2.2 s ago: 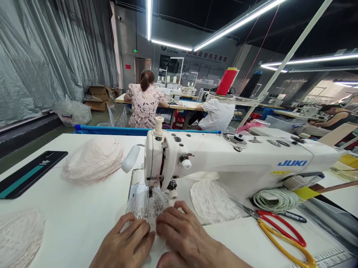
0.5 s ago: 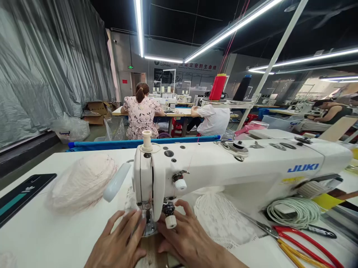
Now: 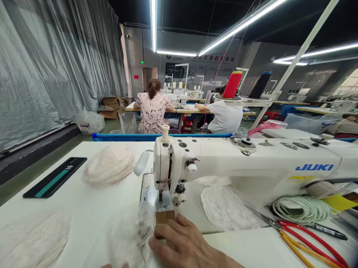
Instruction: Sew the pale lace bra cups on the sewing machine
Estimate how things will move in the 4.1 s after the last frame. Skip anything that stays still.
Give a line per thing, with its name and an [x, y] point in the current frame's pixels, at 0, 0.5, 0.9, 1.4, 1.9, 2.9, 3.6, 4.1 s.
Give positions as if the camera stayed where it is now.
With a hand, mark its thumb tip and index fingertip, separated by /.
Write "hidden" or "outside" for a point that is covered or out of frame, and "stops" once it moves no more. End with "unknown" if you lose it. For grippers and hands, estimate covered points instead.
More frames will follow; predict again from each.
pale lace bra cup: [123, 238] outside outside outside outside hidden hidden hidden
right hand: [157, 263]/[152, 244] outside outside outside [137, 265]/[142, 234] unknown

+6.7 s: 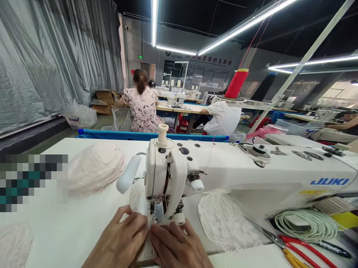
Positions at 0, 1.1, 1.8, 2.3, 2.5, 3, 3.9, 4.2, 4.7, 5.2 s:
pale lace bra cup: [143, 207] [141, 206] outside hidden hidden hidden hidden hidden hidden hidden
left hand: [146, 231]/[150, 235] [137, 228]/[150, 218] outside unknown
right hand: [156, 244]/[153, 234] [151, 256]/[152, 242] outside unknown

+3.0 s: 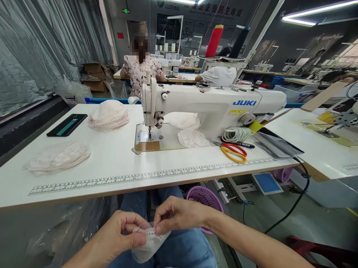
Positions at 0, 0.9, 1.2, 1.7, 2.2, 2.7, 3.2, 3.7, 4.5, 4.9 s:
pale lace bra cup: [149, 243] [145, 218] [145, 214] [144, 195] [134, 163] [148, 147] [145, 139] [146, 131] [144, 128] [130, 147]
left hand: [151, 237]/[150, 234] [147, 215]/[145, 221] [146, 206]/[141, 211] [150, 197]/[147, 188] [147, 151]/[143, 155] [146, 144]/[153, 147] [146, 133]/[148, 137] [147, 139]/[154, 142] unknown
right hand: [155, 240]/[159, 235] [163, 231]/[157, 220] [172, 231]/[171, 224] [155, 203]/[150, 192] [154, 159]/[150, 163] [154, 142]/[153, 147] [157, 136]/[154, 137] [155, 138]/[153, 138] [155, 140]/[154, 139] [143, 157]/[140, 151]

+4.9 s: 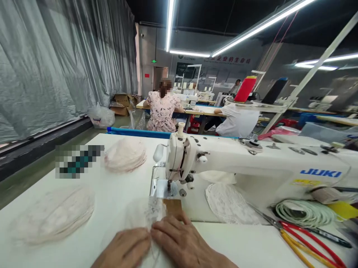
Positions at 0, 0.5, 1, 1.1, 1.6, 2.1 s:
pale lace bra cup: [143, 220] outside hidden hidden outside [136, 233]
left hand: [135, 245]/[151, 237] outside unknown
right hand: [162, 261]/[155, 233] outside unknown

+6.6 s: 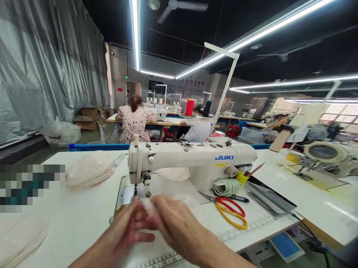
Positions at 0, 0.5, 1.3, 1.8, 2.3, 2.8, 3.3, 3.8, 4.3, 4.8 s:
pale lace bra cup: [147, 208] [126, 236] [136, 227] [135, 215] [136, 206] [136, 197] [134, 196] [136, 197] [135, 196] [135, 191]
left hand: [143, 197]/[158, 209] [129, 226]/[133, 225] [127, 210]/[135, 216] [129, 209]/[133, 212] [129, 192]/[131, 197] [132, 205]/[131, 217] [129, 201]/[137, 204] [130, 204]/[135, 212] [129, 207]/[136, 212] [136, 205]/[140, 205]
right hand: [157, 213]/[157, 211] [130, 229]/[134, 214] [145, 205]/[145, 210] [142, 206]/[141, 206] [145, 197]/[145, 197] [136, 217]/[138, 215] [141, 206]/[138, 210] [143, 208]/[140, 214] [144, 207]/[140, 213] [139, 216]/[140, 206]

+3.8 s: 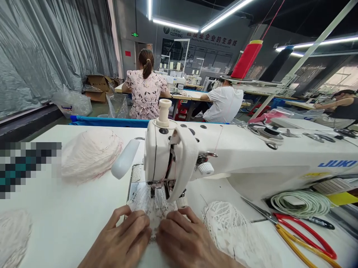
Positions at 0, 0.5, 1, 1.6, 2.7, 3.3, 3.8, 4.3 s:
pale lace bra cup: [152, 208] [151, 208] [150, 202] [145, 190] [139, 184] [108, 246] outside [126, 261]
left hand: [144, 230]/[152, 234] [142, 236]/[153, 234] [154, 236]/[158, 223] [152, 223]/[157, 210] [145, 203]/[151, 196] unknown
right hand: [166, 235]/[160, 240] [167, 236]/[159, 238] outside/[160, 225] [169, 266]/[157, 214] [155, 227]/[160, 201] [152, 256]/[157, 249] [160, 260]/[161, 265] [164, 243]/[159, 250]

